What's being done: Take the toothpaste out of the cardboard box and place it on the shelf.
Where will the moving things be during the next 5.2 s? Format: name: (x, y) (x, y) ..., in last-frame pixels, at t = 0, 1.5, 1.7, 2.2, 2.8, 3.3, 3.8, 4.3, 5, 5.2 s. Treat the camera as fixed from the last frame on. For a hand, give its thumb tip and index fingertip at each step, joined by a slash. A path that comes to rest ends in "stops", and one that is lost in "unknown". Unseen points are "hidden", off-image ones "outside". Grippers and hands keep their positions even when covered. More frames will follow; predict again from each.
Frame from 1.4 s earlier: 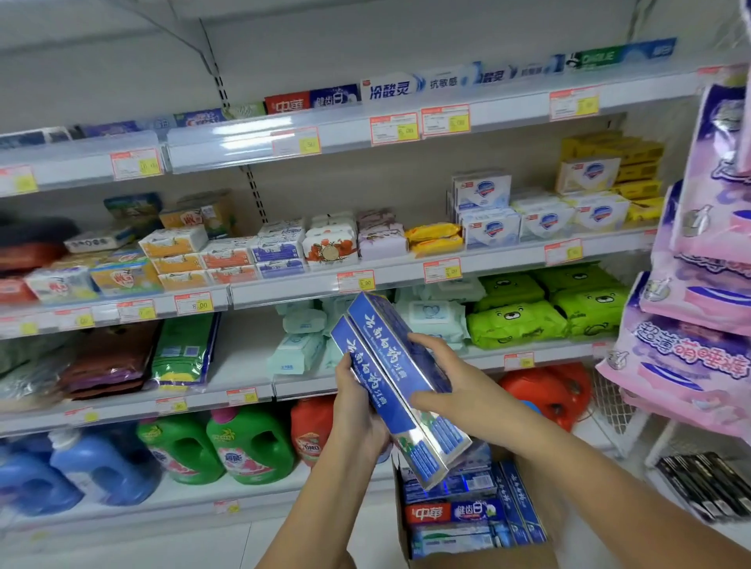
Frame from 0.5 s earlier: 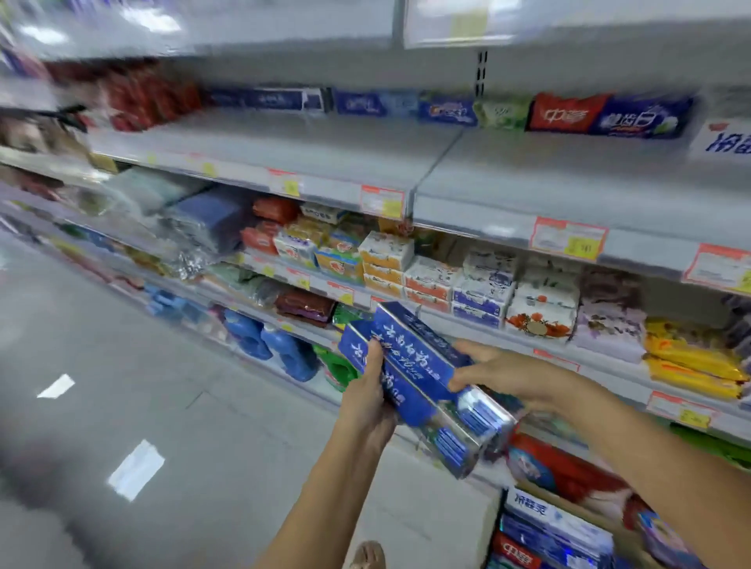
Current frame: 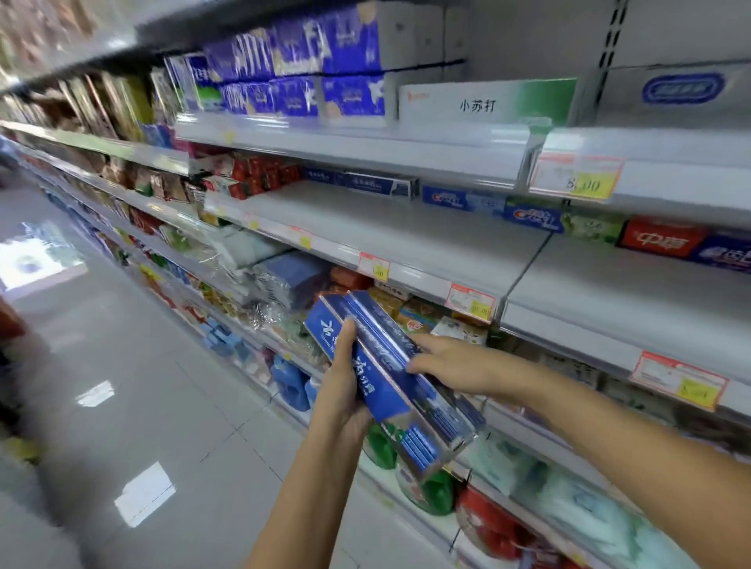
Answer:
pair of blue Yunnan Baiyao toothpaste boxes: (393, 381) (359, 212) (359, 204) (366, 194) stops
left hand: (357, 319)/(386, 326) (324, 216)/(329, 211) (327, 216)/(336, 208) (326, 219)/(336, 214) (325, 218)/(336, 215) (331, 263)/(339, 258) (519, 495)/(489, 507) outside outside outside
right hand: (394, 360)/(392, 328) (356, 226)/(372, 195) (366, 214)/(381, 189) (382, 197)/(389, 183) (389, 201)/(386, 177) (355, 235)/(356, 237) (561, 534)/(568, 542) outside outside outside

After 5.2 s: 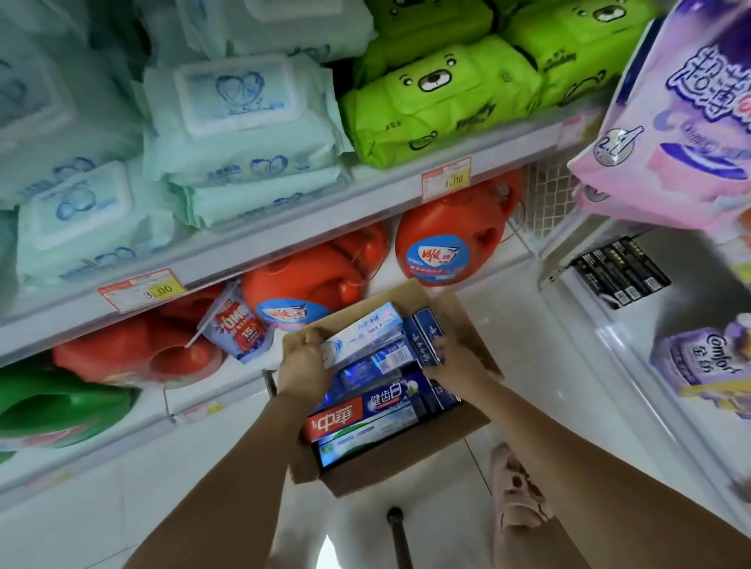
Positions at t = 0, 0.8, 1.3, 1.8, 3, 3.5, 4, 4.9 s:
white Lengsuanling toothpaste box: (361, 334) (274, 355) (239, 379) (268, 416) hidden hidden hidden hidden
red and blue Zhonghua toothpaste box: (366, 406) (359, 410) (396, 420) (441, 446) hidden hidden hidden hidden
left hand: (338, 362)/(318, 334) (280, 367)/(275, 366) (232, 388)/(248, 395) outside/(276, 475) unknown
right hand: (424, 368)/(430, 341) (380, 416)/(366, 384) (398, 426)/(397, 394) outside/(458, 441) unknown

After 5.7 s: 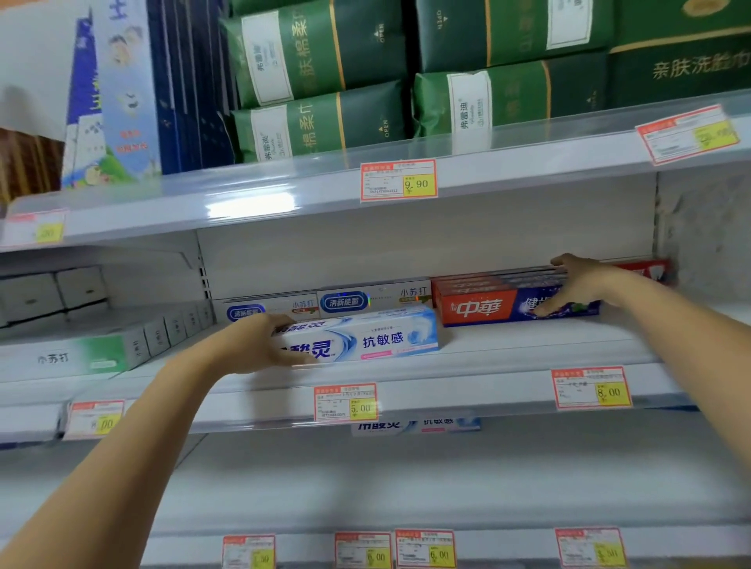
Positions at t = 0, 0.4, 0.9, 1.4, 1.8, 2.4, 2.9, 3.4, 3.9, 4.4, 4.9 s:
white Lengsuanling toothpaste box: (346, 338) (345, 339) (385, 318) (500, 399) (465, 489) (416, 436) (415, 433) (409, 464) hidden hidden hidden
left hand: (318, 359)/(304, 328) (298, 362)/(277, 326) (338, 335)/(329, 304) (389, 403)/(391, 381) (382, 493)/(374, 470) (377, 466)/(359, 439) (361, 453)/(363, 447) outside outside outside outside
right hand: (536, 315)/(555, 264) (438, 299)/(437, 277) (440, 346)/(442, 303) (567, 423)/(555, 365) (512, 502)/(507, 454) (443, 443)/(489, 393) (448, 439)/(495, 394) (440, 568)/outside outside outside outside

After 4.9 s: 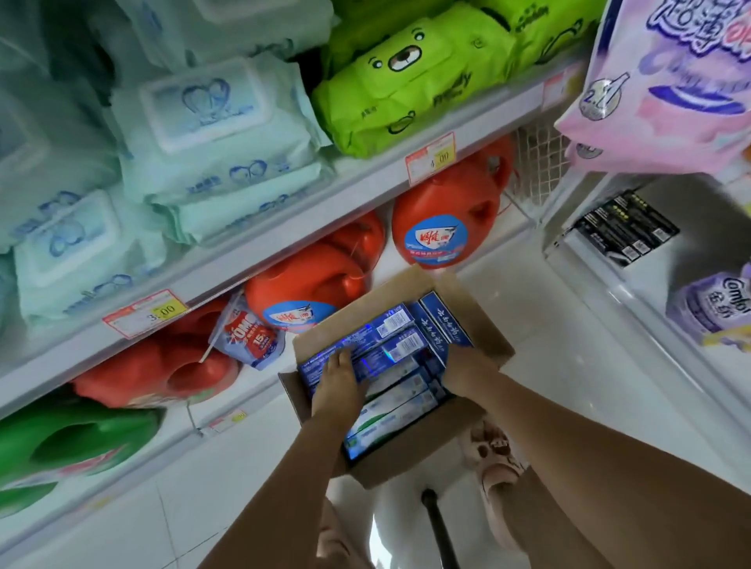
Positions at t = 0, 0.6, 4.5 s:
white and shiny blue baking soda toothpaste box: (358, 343) (369, 331) hidden
white and shiny blue baking soda toothpaste box: (375, 361) (361, 377) hidden
left hand: (366, 378)/(346, 344) (343, 360)/(339, 339) unknown
right hand: (449, 368)/(450, 355) (386, 380)/(371, 352) unknown

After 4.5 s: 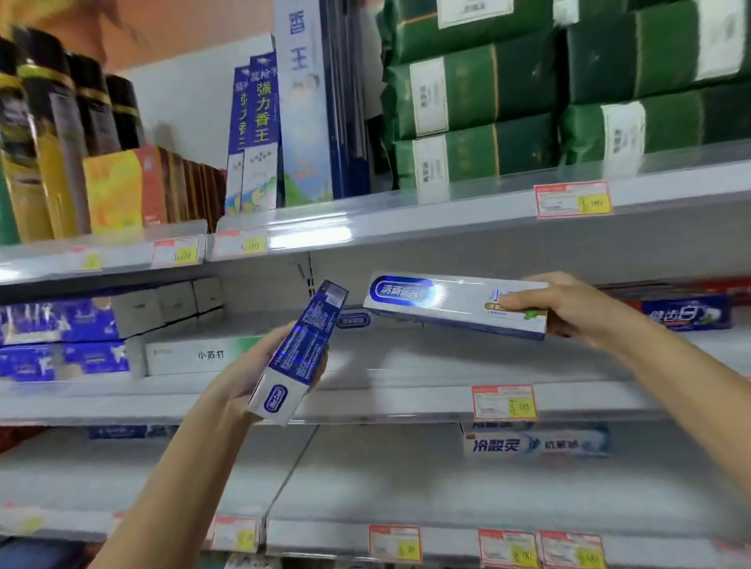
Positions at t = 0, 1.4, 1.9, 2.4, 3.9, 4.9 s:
white and shiny blue baking soda toothpaste box: (458, 304) (504, 330) (501, 342) (481, 305) stops
white and shiny blue baking soda toothpaste box: (299, 350) hidden hidden (471, 306) (483, 319) (483, 320)
right hand: (497, 304)/(491, 304) (544, 337)/(526, 320) (539, 332)/(524, 305) (536, 295)/(526, 270) (520, 318)/(537, 296) (523, 322)/(527, 308)

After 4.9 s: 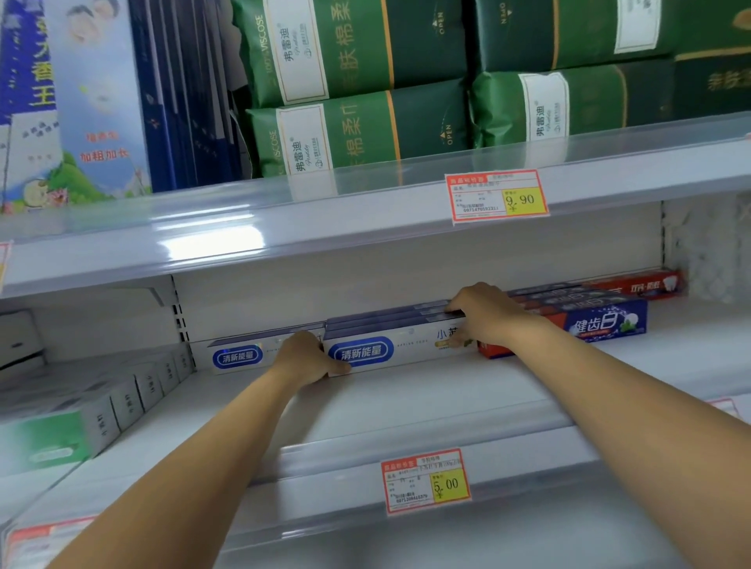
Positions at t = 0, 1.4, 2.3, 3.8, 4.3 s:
left hand: (351, 365)/(326, 370) outside outside outside outside
right hand: (445, 343)/(448, 325) outside outside outside outside

